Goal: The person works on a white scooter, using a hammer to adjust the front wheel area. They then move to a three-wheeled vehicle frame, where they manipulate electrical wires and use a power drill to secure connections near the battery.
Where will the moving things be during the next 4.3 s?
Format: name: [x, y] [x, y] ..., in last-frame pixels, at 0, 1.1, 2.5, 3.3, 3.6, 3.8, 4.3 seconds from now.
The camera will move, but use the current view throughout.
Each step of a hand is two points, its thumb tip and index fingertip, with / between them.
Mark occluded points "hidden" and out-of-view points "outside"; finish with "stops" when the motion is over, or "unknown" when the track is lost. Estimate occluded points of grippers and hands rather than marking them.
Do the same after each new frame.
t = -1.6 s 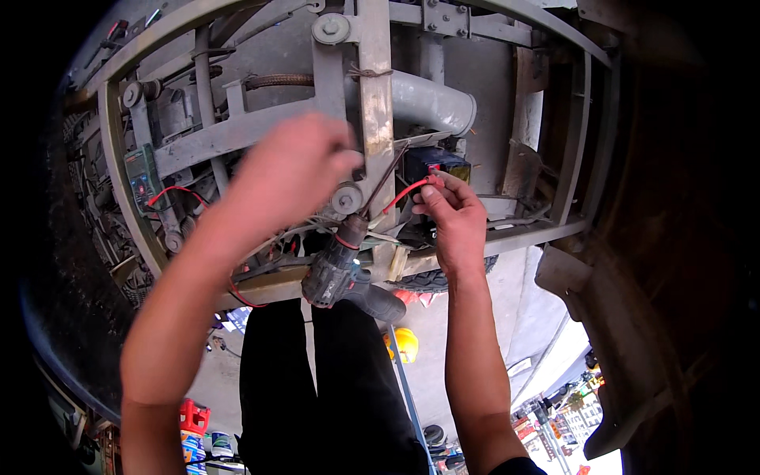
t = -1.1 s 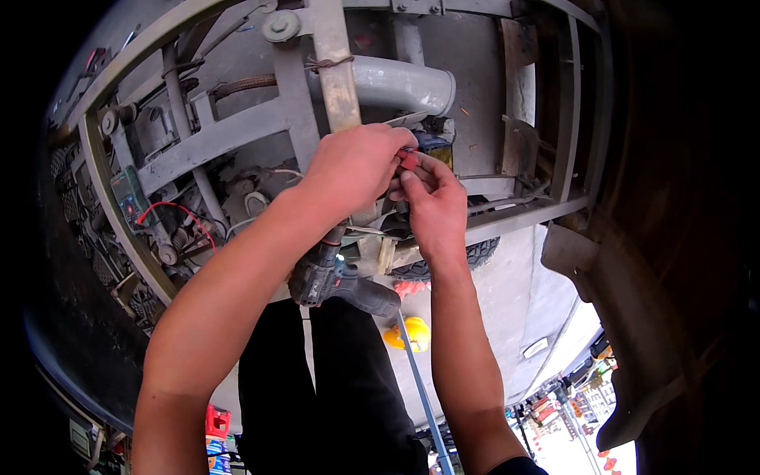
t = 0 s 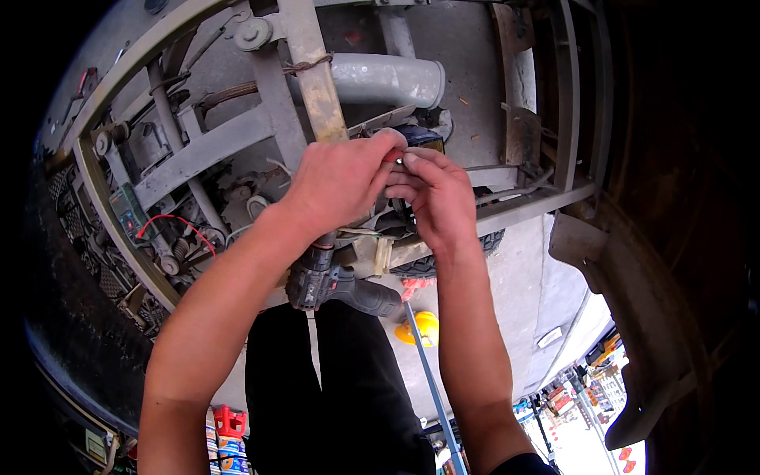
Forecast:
left hand: [387, 164]/[397, 145] [375, 164]/[381, 149] [382, 158]/[382, 146] [382, 155]/[381, 146] [386, 155]/[374, 145] [383, 156]/[375, 145] [392, 143]/[384, 132]
right hand: [409, 154]/[400, 149] [416, 156]/[417, 154] [411, 156]/[410, 147] [416, 152]/[411, 142] [414, 152]/[412, 142] [411, 157]/[413, 151] [404, 151]/[420, 154]

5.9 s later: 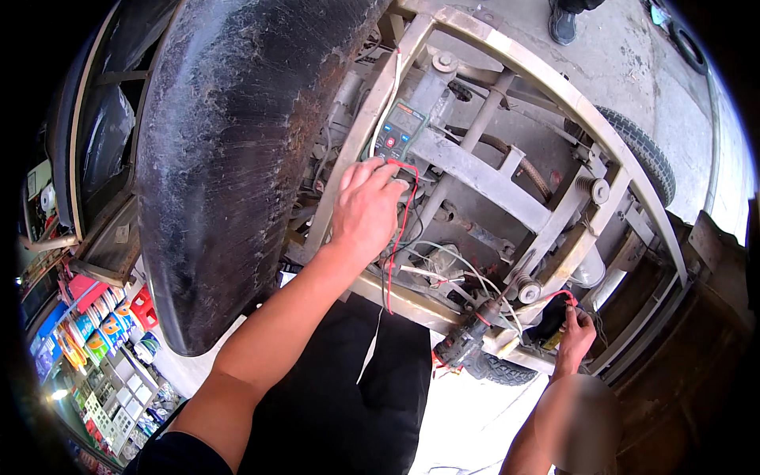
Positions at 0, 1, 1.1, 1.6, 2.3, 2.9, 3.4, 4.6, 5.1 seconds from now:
cordless power drill: [465, 342] [444, 345] [415, 347] [455, 301] [485, 288] [495, 260] [494, 257] [496, 263] [501, 264]
left hand: [391, 197]/[405, 180] [456, 372]/[454, 355] [420, 385]/[424, 358] [458, 330]/[451, 324] [492, 319]/[481, 314] [502, 283]/[490, 292] [507, 266]/[493, 282] [501, 279]/[489, 295] [504, 285]/[491, 296]
right hand: [571, 306]/[568, 311] [565, 304]/[563, 307] [565, 303]/[564, 307] [568, 304]/[566, 308] [567, 307]/[565, 310] [566, 307]/[564, 311] [568, 309]/[565, 311] [564, 312]/[560, 306] [558, 317]/[560, 305]

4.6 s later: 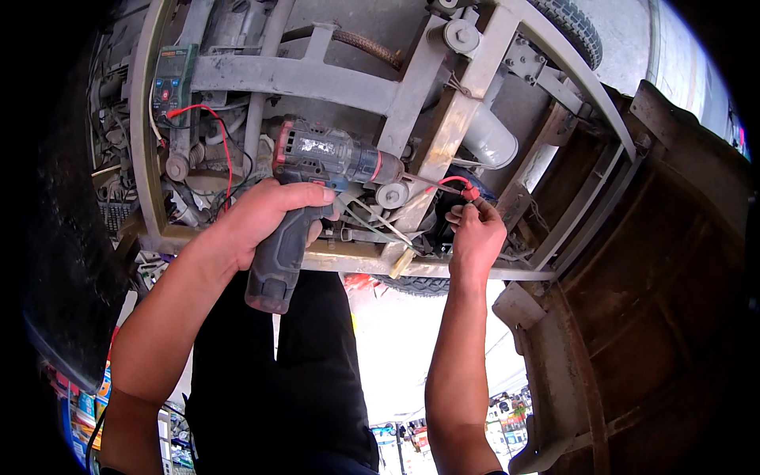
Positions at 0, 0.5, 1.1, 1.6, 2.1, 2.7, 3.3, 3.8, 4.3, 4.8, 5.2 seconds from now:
cordless power drill: [313, 172] [316, 173] [317, 173] [321, 170] [322, 172] [322, 174] [322, 176] [325, 191] [141, 324] [193, 432] [262, 327]
left hand: [329, 191]/[330, 213] [333, 198]/[329, 216] [333, 198]/[328, 216] [339, 198]/[332, 217] [340, 200]/[335, 217] [344, 200]/[336, 217] [339, 196]/[333, 216] [347, 211]/[343, 229] [157, 387]/[157, 340] [227, 446]/[201, 416] [298, 359]/[284, 321]
right hand: [469, 205]/[464, 197] [458, 214]/[462, 196] [456, 217]/[464, 199] [457, 217]/[466, 199] [467, 219]/[471, 203] [476, 205]/[477, 189] [476, 199]/[478, 184] [477, 198]/[476, 184] [474, 192]/[480, 187] [468, 187]/[481, 181] [378, 283]/[386, 255]

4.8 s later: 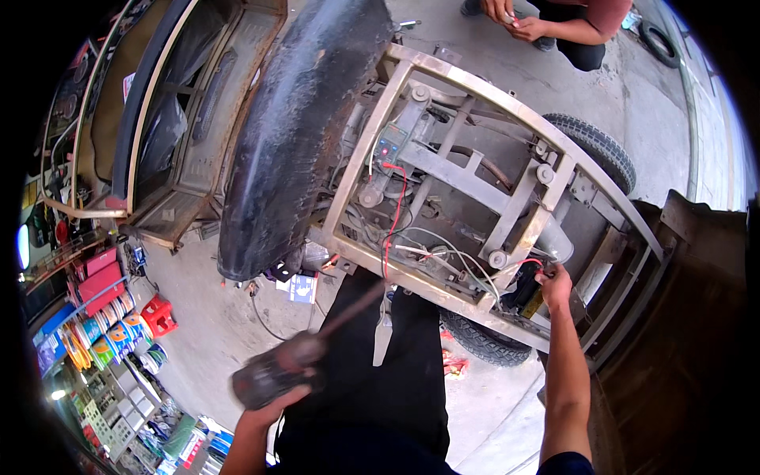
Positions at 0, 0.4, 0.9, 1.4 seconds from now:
cordless power drill: [280, 370] [399, 313] [404, 391] hidden
left hand: [307, 394]/[297, 363] [417, 341]/[417, 314] [329, 312]/[330, 308] [280, 325]/[282, 322]
right hand: [540, 279]/[549, 276] [477, 316]/[487, 299] [416, 404]/[418, 381] [399, 283]/[409, 275]

